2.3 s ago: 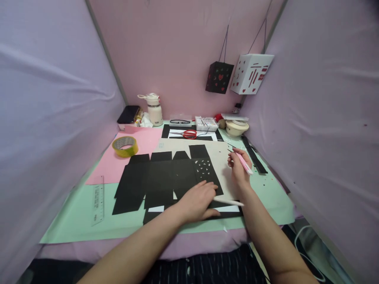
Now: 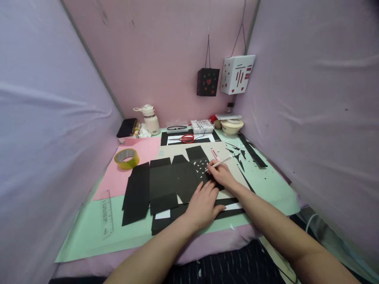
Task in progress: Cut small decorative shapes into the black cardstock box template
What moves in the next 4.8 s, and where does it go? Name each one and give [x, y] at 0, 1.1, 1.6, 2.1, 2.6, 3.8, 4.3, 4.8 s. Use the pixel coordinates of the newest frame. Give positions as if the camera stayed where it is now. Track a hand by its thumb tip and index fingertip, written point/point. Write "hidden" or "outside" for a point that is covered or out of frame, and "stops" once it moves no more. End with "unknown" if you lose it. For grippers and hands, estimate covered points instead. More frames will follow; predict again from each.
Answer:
white pen: [220, 163] [220, 164] [220, 164] [220, 164] [233, 163] [222, 164] stops
right hand: [211, 167]/[208, 170] [211, 169]/[214, 172] [211, 169]/[214, 172] [212, 168]/[215, 172] [220, 161]/[219, 162] [212, 169]/[215, 171] stops

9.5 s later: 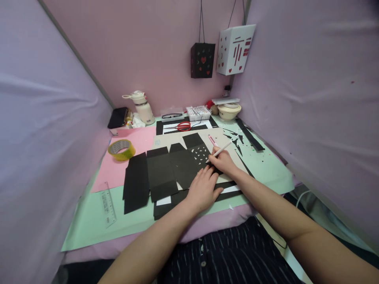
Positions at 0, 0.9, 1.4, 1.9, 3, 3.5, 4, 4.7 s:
pink craft knife: [213, 140] [213, 140] [213, 140] [213, 140] [224, 135] [224, 146] [224, 147] [221, 156]
white pen: [220, 151] [228, 149] [214, 162] [209, 160] [232, 180] stops
left hand: [222, 189]/[219, 177] [222, 188]/[219, 176] [217, 177]/[215, 173] [209, 172]/[209, 178] [222, 188]/[220, 186] stops
right hand: [211, 157]/[214, 158] [214, 149]/[217, 153] [212, 154]/[209, 140] [219, 141]/[219, 130] [221, 135]/[219, 138] [213, 148]/[213, 150] [214, 151]/[216, 152] [212, 157]/[216, 160]

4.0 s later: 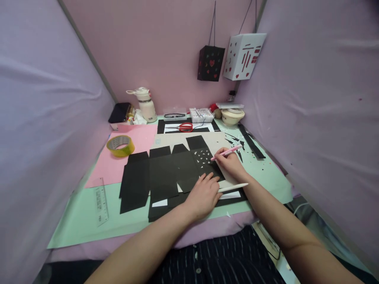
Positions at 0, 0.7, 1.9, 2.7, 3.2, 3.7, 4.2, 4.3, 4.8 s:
pink craft knife: [227, 152] [222, 162] [219, 166] stops
right hand: [215, 155]/[217, 157] [213, 161]/[216, 164] [210, 164]/[214, 167] stops

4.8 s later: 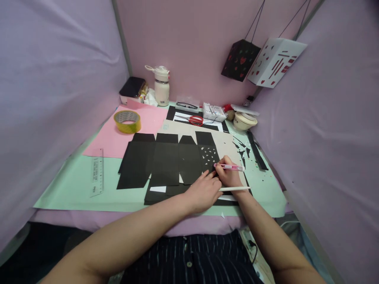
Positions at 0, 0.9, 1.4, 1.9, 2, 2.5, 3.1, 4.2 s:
pink craft knife: [230, 166] [230, 166] [230, 166] [234, 155] [234, 153] [230, 154] stops
right hand: [218, 164]/[220, 167] [217, 163]/[220, 166] [218, 163]/[221, 167] [221, 155]/[221, 157] [220, 154]/[221, 157] [219, 158]/[222, 160] stops

